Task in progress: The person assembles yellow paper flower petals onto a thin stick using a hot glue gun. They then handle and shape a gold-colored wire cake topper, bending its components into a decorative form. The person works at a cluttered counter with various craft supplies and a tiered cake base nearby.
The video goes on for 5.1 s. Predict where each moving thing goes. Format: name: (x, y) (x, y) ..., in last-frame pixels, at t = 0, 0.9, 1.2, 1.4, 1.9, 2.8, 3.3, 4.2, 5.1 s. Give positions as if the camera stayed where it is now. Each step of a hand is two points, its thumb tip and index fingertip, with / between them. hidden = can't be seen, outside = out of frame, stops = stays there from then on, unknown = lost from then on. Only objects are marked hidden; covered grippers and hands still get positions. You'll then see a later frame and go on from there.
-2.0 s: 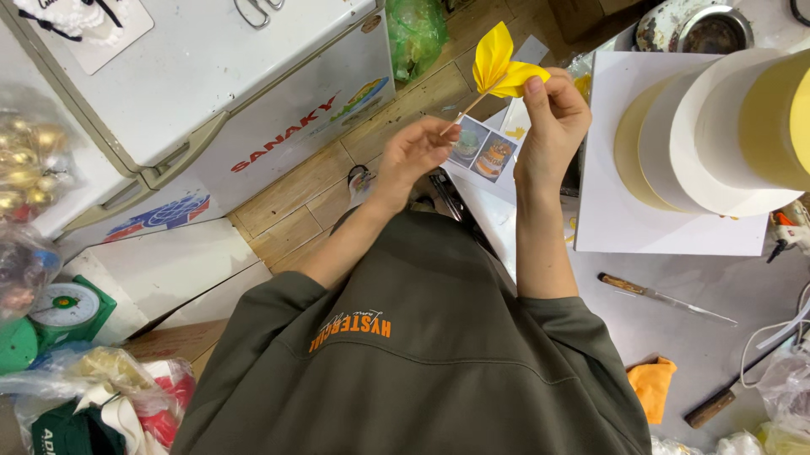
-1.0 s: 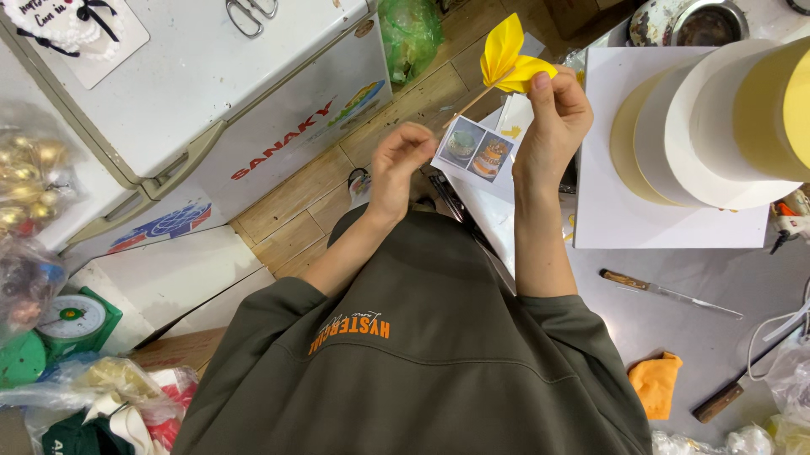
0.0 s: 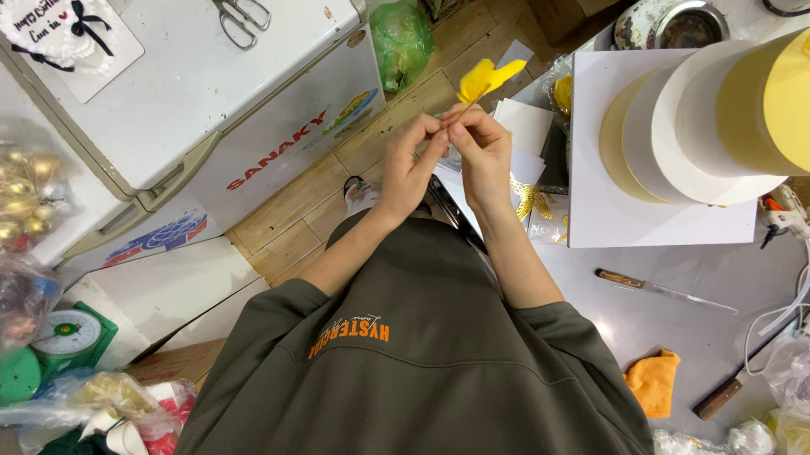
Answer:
yellow paper petals on a stick: (483, 83) (489, 70) (479, 76) (482, 74) (500, 65) (499, 72) (493, 71) (546, 75) (538, 97)
left hand: (446, 132)/(448, 137) (450, 140)/(452, 133) (449, 141)/(448, 137) (448, 140)/(446, 134) (421, 115)/(424, 114) (451, 134)/(446, 130) (453, 139)/(448, 128) (415, 129)/(409, 139) (366, 128)/(366, 138)
right hand: (452, 127)/(449, 131) (465, 119)/(462, 124) (460, 124)/(460, 128) (462, 122)/(458, 127) (478, 116)/(468, 131) (468, 119)/(466, 131) (465, 118)/(464, 126) (509, 108)/(511, 118) (518, 134)/(526, 135)

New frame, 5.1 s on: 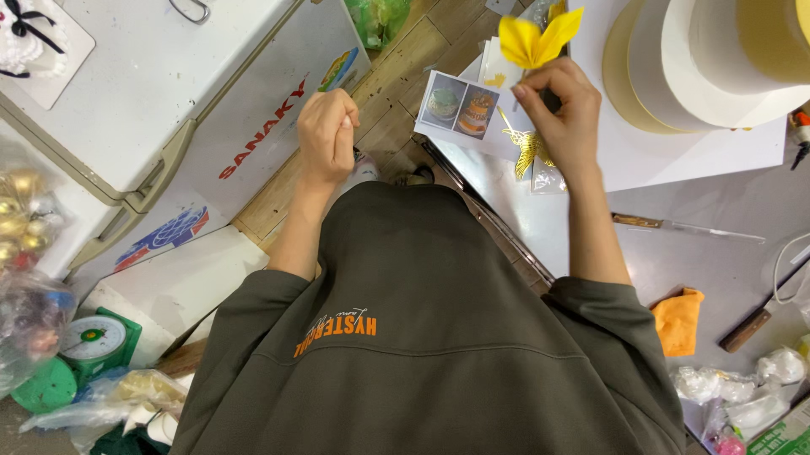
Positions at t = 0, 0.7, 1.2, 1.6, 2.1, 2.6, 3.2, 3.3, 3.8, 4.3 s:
yellow paper petals on a stick: (535, 44) (527, 67) (535, 53) (530, 23) (500, 38) (465, 26) (452, 35) (449, 40) (505, 35) (509, 38)
left hand: (347, 114)/(349, 125) (402, 115)/(393, 117) (382, 116)/(376, 118) (450, 82)/(444, 82) (465, 84)/(475, 77) (430, 89)/(440, 75) (434, 82)/(436, 79) (442, 83)/(445, 80) (485, 88)/(486, 80) (492, 89)/(485, 81)
right hand: (517, 91)/(527, 91) (521, 104)/(530, 103) (523, 87)/(521, 88) (505, 73)/(521, 69) (479, 75)/(475, 72) (488, 101)/(500, 82) (510, 155)/(521, 144) (509, 158)/(519, 146) (518, 169)/(527, 157) (519, 171)/(526, 159)

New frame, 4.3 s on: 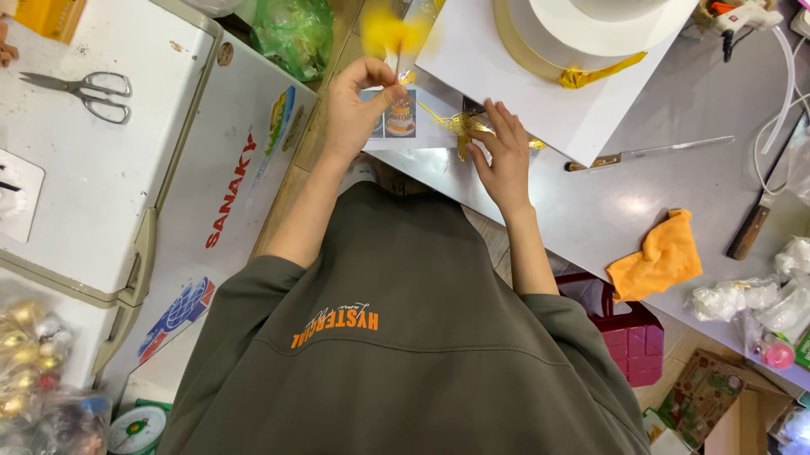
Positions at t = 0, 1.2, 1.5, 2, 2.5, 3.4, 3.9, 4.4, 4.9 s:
yellow paper petals on a stick: (396, 34) (374, 35) (369, 33) (384, 40) (380, 18) (388, 32) (395, 53) (402, 24) (416, 34)
left hand: (401, 85)/(393, 81) (400, 72)/(386, 60) (397, 71)/(397, 62) (397, 69)/(390, 62) (394, 68)/(393, 60) (399, 125)/(399, 63) (407, 123)/(407, 57) (408, 85)/outside (423, 70)/(406, 10)
right hand: (468, 147)/(470, 134) (474, 143)/(474, 137) (476, 144)/(474, 138) (475, 145)/(474, 139) (472, 145)/(473, 129) (414, 100)/(419, 12) (416, 72)/(415, 20) (416, 84)/(405, 61) (420, 89)/(404, 75)

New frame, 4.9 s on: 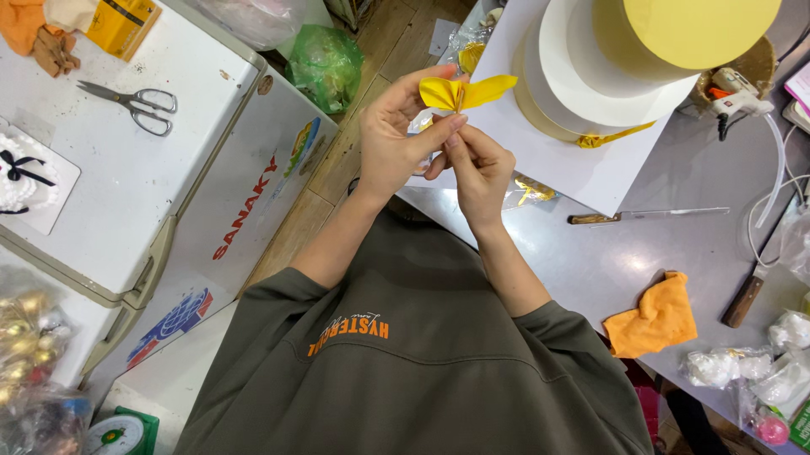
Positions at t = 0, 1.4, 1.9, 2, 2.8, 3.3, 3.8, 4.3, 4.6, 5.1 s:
yellow paper petals on a stick: (463, 95) (445, 209) (484, 218) (488, 224) (492, 207) (471, 211) (471, 211) (506, 200) (504, 207) (504, 207)
tiered yellow and white cake on square board: (601, 76) (601, 76) (601, 76) (601, 76) (601, 76) (601, 76) (601, 76) (601, 76) (601, 76) (568, 153)
paper sheet with two cake photos: (425, 154) (425, 154) (425, 154) (425, 154) (425, 154) (425, 154) (425, 154) (420, 169) (414, 183) (411, 176)
left hand: (457, 120)/(448, 70) (357, 133)/(369, 121) (460, 193)/(479, 163) (451, 188)/(468, 155) (365, 217)/(368, 193) (315, 247)/(321, 224) (339, 224)/(352, 206) (397, 186)/(409, 127) (398, 204)/(384, 151) (418, 204)/(389, 148)
right hand: (450, 135)/(437, 122) (458, 219)/(459, 215) (490, 236)/(493, 232) (497, 240)/(499, 237) (473, 224)/(483, 212) (453, 178)/(456, 154) (485, 193)/(493, 175) (484, 228)/(487, 215) (458, 226)/(457, 209) (539, 197)/(508, 180)

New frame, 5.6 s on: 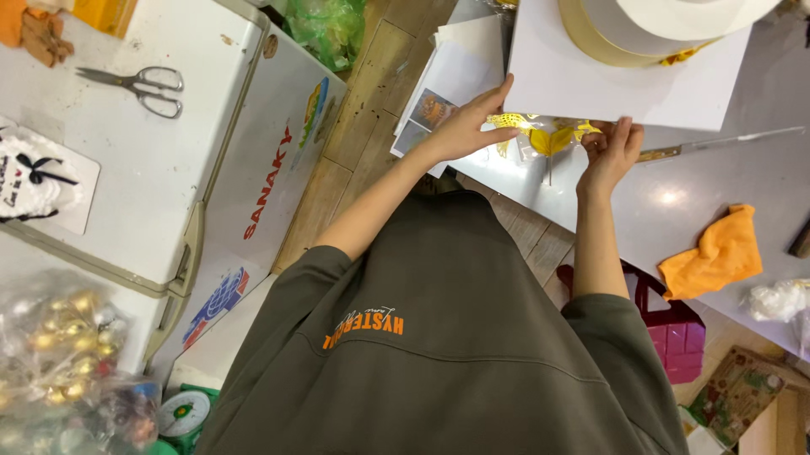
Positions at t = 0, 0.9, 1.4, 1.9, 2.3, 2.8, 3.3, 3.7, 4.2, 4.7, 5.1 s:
yellow paper petals on a stick: (551, 143) (522, 164) (534, 187) stops
tiered yellow and white cake on square board: (635, 40) (576, 45) (583, 74) stops
clear plastic packet with white card: (563, 131) (563, 131) (561, 134) (501, 195) (412, 137) (307, 187) (310, 179) (376, 135) (596, 151) (558, 196) (558, 196)
gold openwork cloud cake topper: (578, 129) (578, 129) (576, 140) (515, 212) (443, 138) (343, 180) (349, 167) (325, 157) (392, 119) (474, 131) (461, 125)
left hand: (520, 135)/(513, 73) (453, 96)/(443, 24) (472, 186)/(492, 145) (464, 182)/(475, 154) (378, 168)/(368, 156) (317, 201)/(310, 193) (329, 182)/(323, 180) (295, 170)/(295, 169) (366, 139)/(356, 111) (434, 137)/(436, 116) (416, 145)/(413, 114)
right hand: (629, 119)/(617, 124) (538, 169)/(562, 158) (607, 118)/(609, 114) (520, 211)/(526, 195) (494, 104)/(458, 100) (349, 154)/(341, 154) (361, 152)/(354, 144) (431, 120)/(422, 121) (609, 164)/(589, 168) (477, 156)/(475, 140) (441, 140)/(443, 130)

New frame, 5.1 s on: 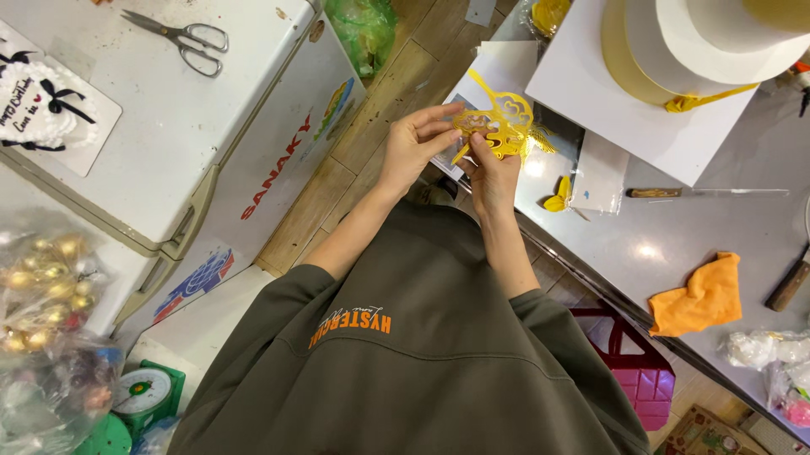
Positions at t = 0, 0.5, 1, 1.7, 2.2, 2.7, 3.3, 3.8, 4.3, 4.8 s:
gold openwork cloud cake topper: (497, 126) (511, 135) (513, 138) (486, 147) (480, 147) (473, 147) (475, 139) (488, 133) (480, 140) (484, 144)
left hand: (456, 134)/(458, 105) (466, 139)/(464, 104) (457, 139)/(461, 108) (478, 148)/(478, 110) (475, 151)/(471, 106) (468, 141)/(458, 97) (468, 147)/(463, 102) (447, 113)/(453, 97) (455, 124)/(458, 108) (457, 142)/(462, 129)
right hand: (478, 134)/(481, 127) (483, 142)/(501, 133) (477, 146)/(487, 135) (493, 151)/(501, 145) (483, 153)/(493, 151) (483, 156)/(486, 152) (490, 153)/(490, 149) (502, 144)/(500, 139) (491, 145)/(508, 137) (489, 148)/(510, 133)

